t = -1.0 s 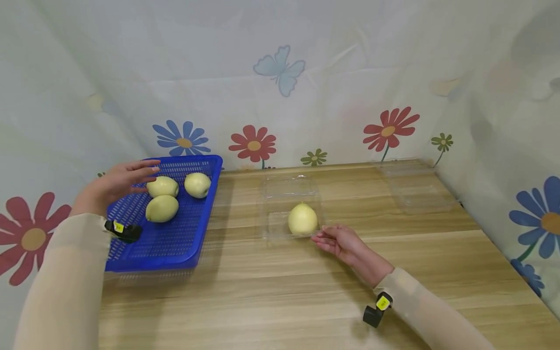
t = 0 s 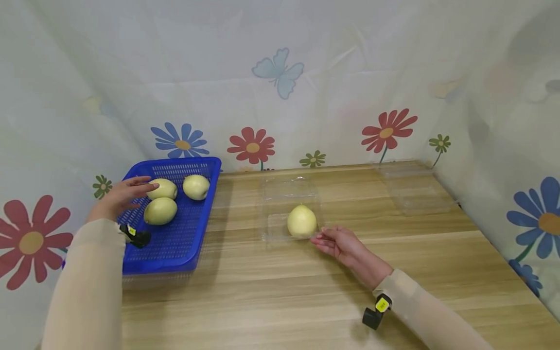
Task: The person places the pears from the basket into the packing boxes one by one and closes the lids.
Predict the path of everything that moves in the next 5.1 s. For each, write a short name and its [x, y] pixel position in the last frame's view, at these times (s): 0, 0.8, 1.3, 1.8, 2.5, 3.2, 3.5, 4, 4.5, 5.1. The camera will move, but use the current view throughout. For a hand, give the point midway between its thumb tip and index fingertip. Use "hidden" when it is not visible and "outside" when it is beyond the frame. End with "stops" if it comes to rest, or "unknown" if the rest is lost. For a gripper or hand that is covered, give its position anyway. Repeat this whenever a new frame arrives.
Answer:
pale yellow pear: [160, 211] [160, 211] [161, 212] [162, 211] [161, 212] [159, 206] [160, 202] [160, 197] [164, 187] [169, 179]
left hand: [152, 180] [153, 191] [158, 196] [162, 201] [163, 203] [157, 197] [158, 193] [158, 186] [161, 177] [165, 168]

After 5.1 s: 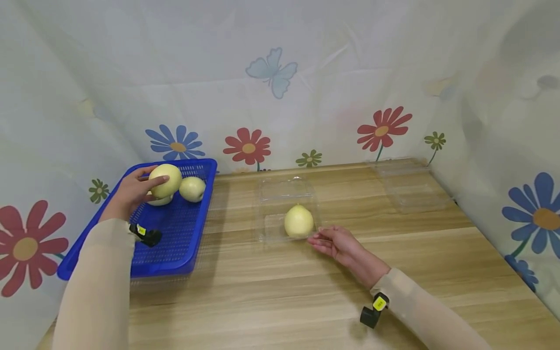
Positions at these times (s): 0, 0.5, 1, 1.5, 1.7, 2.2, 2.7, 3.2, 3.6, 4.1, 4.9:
pale yellow pear: [165, 181] [165, 174] [167, 168] [175, 161] [176, 157] [190, 149] [207, 146] [226, 153] [237, 163] [247, 176] [262, 195]
left hand: [160, 170] [161, 163] [163, 157] [170, 151] [171, 147] [184, 141] [201, 137] [218, 145] [228, 154] [239, 168] [254, 186]

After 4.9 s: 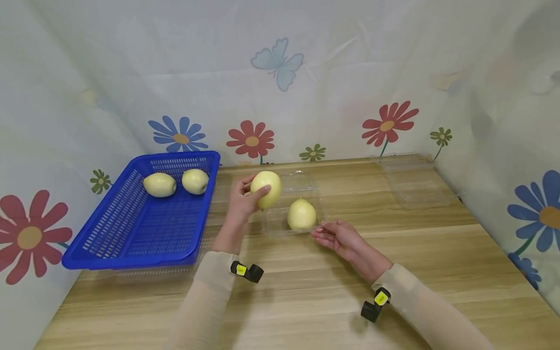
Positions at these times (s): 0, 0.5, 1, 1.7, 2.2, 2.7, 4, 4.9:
pale yellow pear: [266, 190] [271, 197] [275, 201] [276, 204] [278, 205] [280, 208] [279, 211] [279, 213]
left hand: [257, 181] [264, 187] [271, 192] [272, 194] [275, 198] [278, 200] [280, 206] [272, 203]

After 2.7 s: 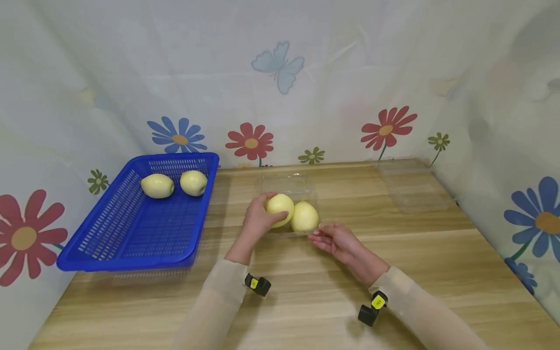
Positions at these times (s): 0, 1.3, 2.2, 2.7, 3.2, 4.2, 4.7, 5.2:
left hand: [277, 202] [279, 208] [270, 206] [268, 205] [264, 204] [244, 226] [247, 228] [250, 228]
right hand: [311, 226] [310, 227] [311, 227] [311, 228] [312, 229] [345, 203] [343, 184] [330, 181]

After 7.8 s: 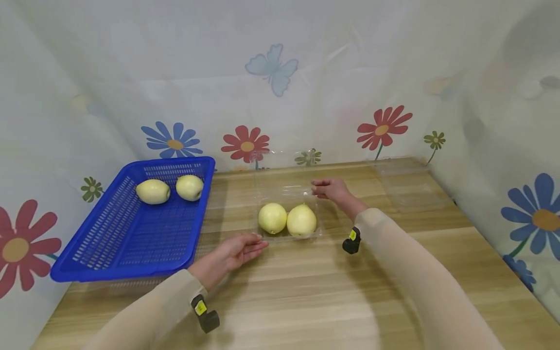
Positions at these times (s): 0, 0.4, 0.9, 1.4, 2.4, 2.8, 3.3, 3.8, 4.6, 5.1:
clear plastic clamshell box: [287, 203] [286, 204] [287, 207] [287, 209] [288, 215] stops
right hand: [306, 186] [307, 191] [308, 193] [309, 194] [313, 199] [314, 200] [313, 201] [313, 201] [322, 211] [320, 217]

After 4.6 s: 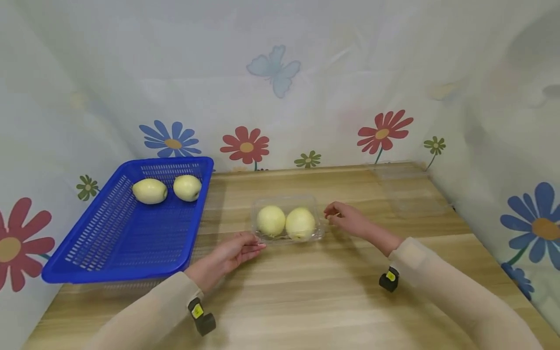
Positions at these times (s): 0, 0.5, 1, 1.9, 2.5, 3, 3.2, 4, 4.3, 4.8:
pale yellow pear: [271, 221] [271, 221] [271, 221] [271, 221] [271, 221] [271, 221] [271, 221] [271, 221] [266, 218] [258, 207]
clear plastic clamshell box: [287, 219] [286, 219] [286, 219] [286, 219] [286, 219] [286, 220] [287, 219] [286, 219] [281, 215] [272, 208]
pale yellow pear: [300, 224] [300, 224] [300, 224] [300, 224] [300, 224] [300, 224] [300, 224] [300, 224] [294, 220] [285, 211]
left hand: [257, 238] [254, 238] [255, 238] [254, 237] [254, 238] [254, 237] [254, 240] [248, 245] [240, 238] [237, 239]
right hand: [321, 214] [319, 221] [316, 226] [313, 231] [311, 233] [311, 232] [311, 232] [310, 232] [304, 227] [293, 219]

